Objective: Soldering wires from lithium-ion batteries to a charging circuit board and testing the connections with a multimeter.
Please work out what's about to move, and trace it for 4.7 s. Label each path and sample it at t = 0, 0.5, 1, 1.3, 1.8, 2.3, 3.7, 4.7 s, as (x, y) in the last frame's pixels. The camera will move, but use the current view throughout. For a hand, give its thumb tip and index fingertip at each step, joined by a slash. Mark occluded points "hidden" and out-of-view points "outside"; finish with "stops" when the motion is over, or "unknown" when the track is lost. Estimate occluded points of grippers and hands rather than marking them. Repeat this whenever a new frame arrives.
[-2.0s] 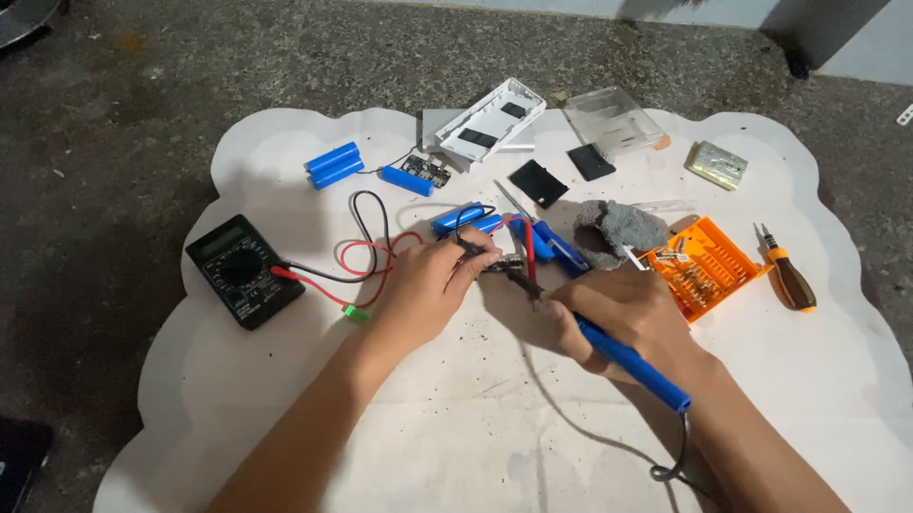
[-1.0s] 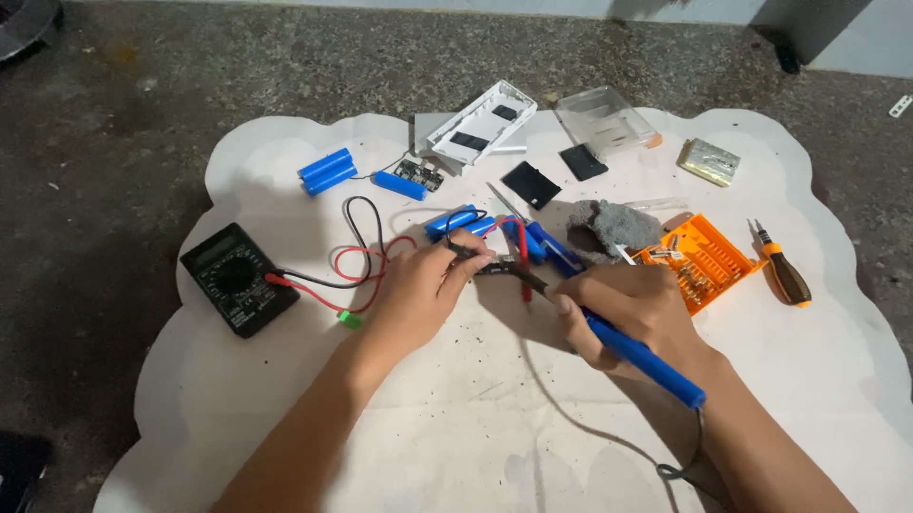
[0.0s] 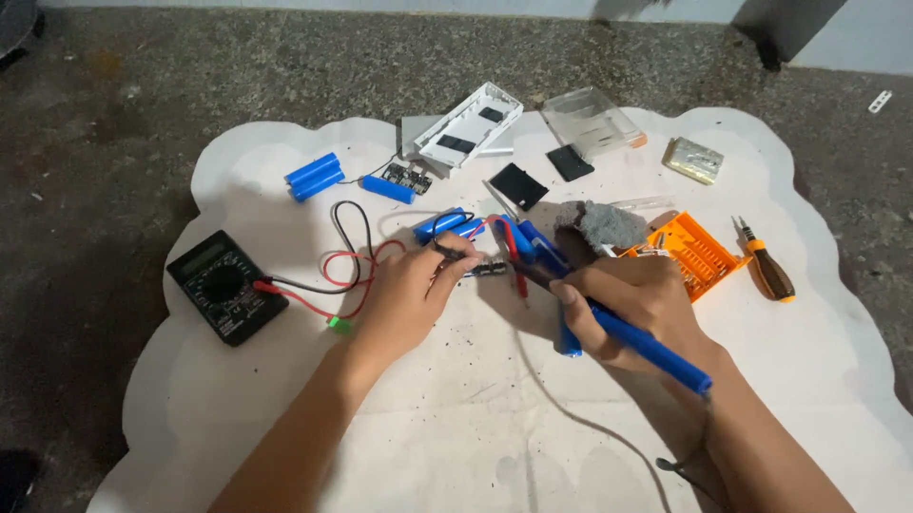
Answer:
blue soldering iron: (613, 326) (617, 323) (600, 328) (601, 328) (589, 322) (571, 326) (581, 337) (588, 340)
right hand: (567, 283)/(568, 309) (561, 286)/(563, 311) (556, 291)/(555, 312) (544, 290)/(540, 310) (544, 290)/(542, 308) (522, 295)/(522, 309) (530, 306)/(525, 313) (529, 307)/(524, 316)

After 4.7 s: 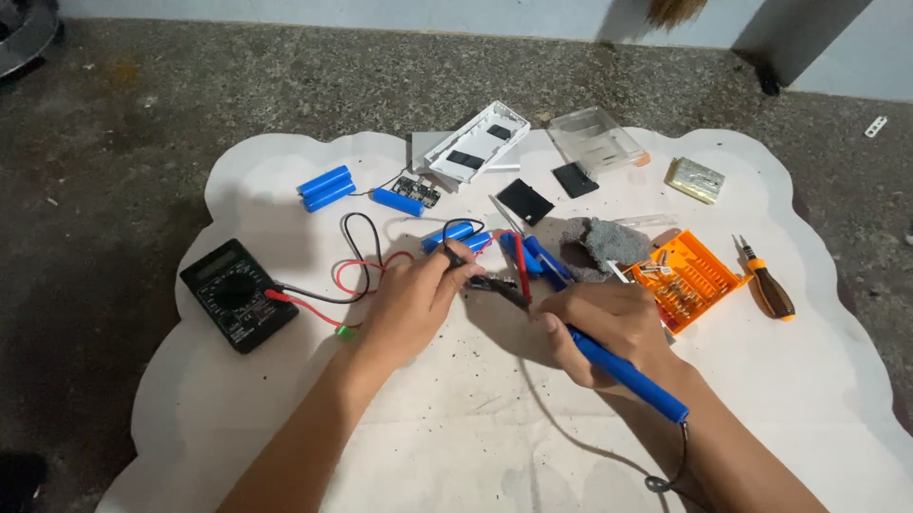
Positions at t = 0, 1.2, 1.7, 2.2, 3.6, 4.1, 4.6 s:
blue soldering iron: (595, 352) (570, 357) (583, 353) (588, 362) (576, 358) (576, 356) (585, 357)

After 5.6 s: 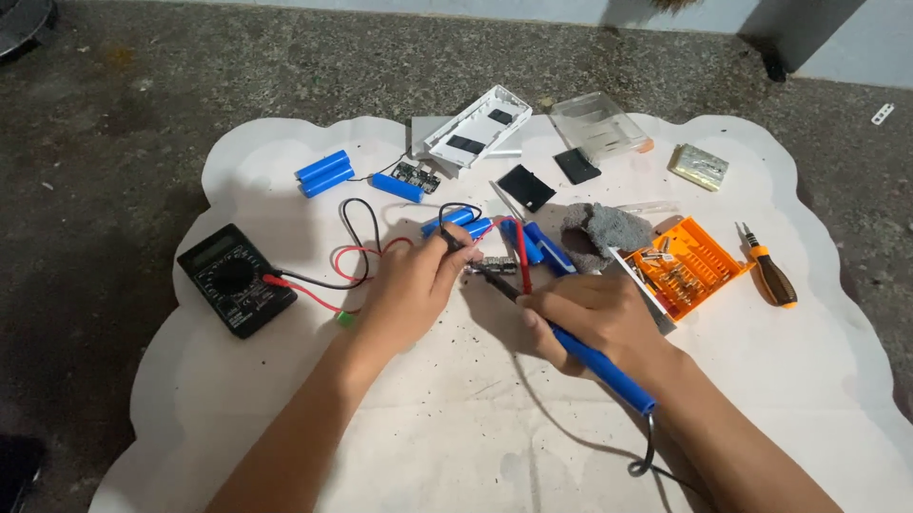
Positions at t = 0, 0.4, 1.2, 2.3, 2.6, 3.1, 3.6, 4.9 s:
blue soldering iron: (573, 346) (585, 347) (573, 348) (576, 347) (595, 343) (608, 314) stops
black multimeter probe: (452, 242) (451, 243) (449, 243) (451, 243) (449, 244) (468, 258) stops
left hand: (472, 247)/(467, 246) (470, 248)/(467, 248) (469, 249)/(467, 247) (470, 249)/(467, 247) (468, 250)/(468, 247) (494, 261)/(497, 257) stops
right hand: (528, 316)/(524, 314) (528, 314)/(524, 316) (526, 316)/(521, 317) (529, 315)/(527, 319) (537, 309)/(531, 316) (563, 279)/(568, 312) (569, 271)/(578, 314) (569, 276)/(567, 310)

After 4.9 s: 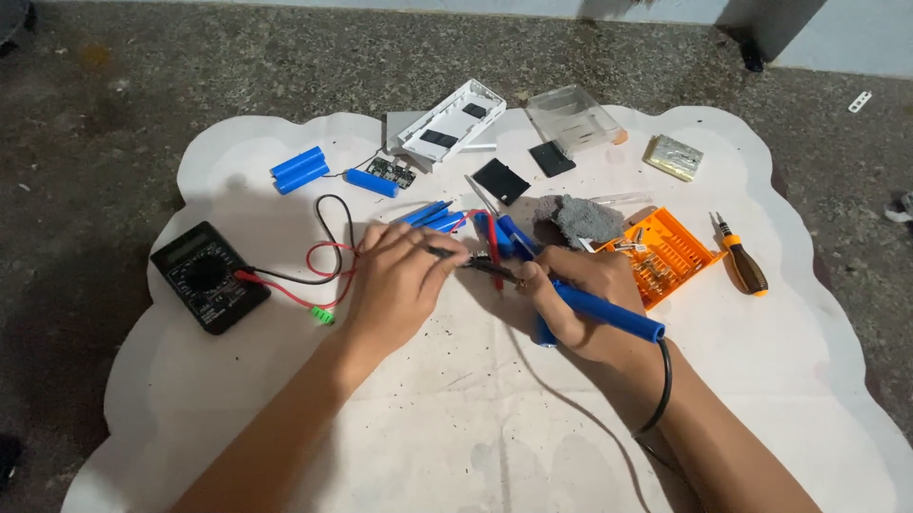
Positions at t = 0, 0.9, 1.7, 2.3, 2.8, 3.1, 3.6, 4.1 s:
black multimeter probe: (439, 252) (449, 232) stops

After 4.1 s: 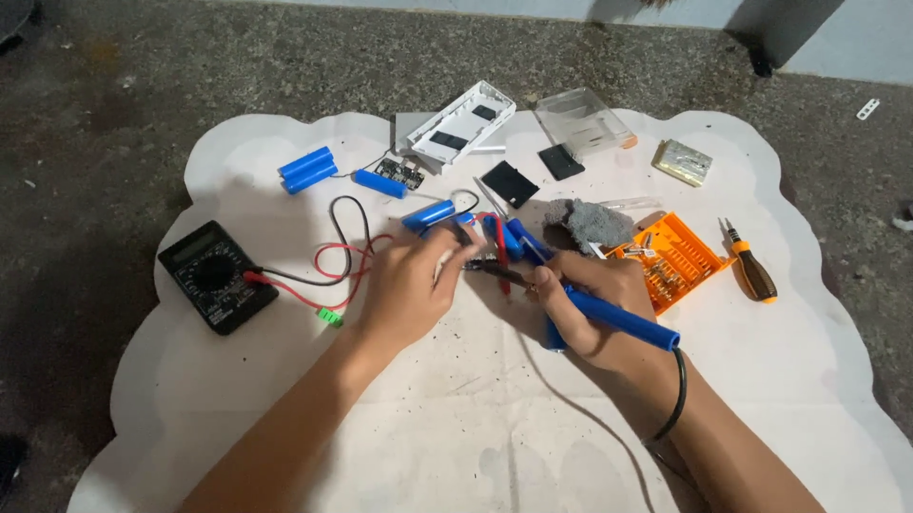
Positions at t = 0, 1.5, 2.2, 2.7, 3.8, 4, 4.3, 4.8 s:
blue soldering iron: (585, 304) (584, 305) (590, 294) (588, 302) (578, 326) (578, 327) (570, 328) (572, 335)
right hand: (538, 268)/(541, 306) (536, 267)/(536, 303) (546, 257)/(548, 295) (548, 264)/(551, 305) (529, 291)/(523, 303) (528, 291)/(521, 302) (527, 295)/(522, 307) (520, 299)/(518, 310)

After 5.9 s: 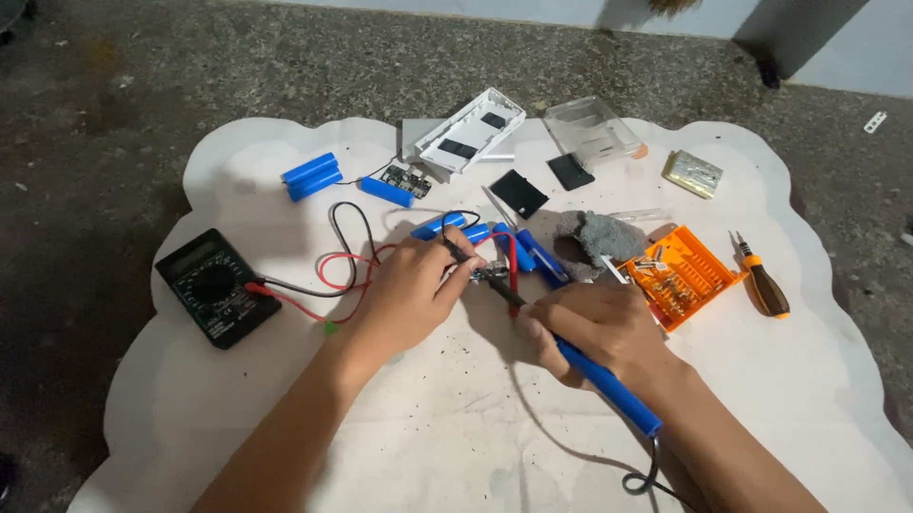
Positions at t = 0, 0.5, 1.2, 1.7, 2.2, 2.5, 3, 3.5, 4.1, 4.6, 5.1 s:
blue soldering iron: (575, 358) (591, 360) (585, 349) stops
black multimeter probe: (455, 251) (453, 253) (454, 256) (457, 259) (463, 265) (464, 271) stops
right hand: (532, 325)/(529, 331) (538, 324)/(532, 331) (540, 312)/(538, 326) (539, 310)/(540, 323) (542, 305)/(538, 318) (541, 306)/(542, 320) (540, 302)/(547, 323) stops

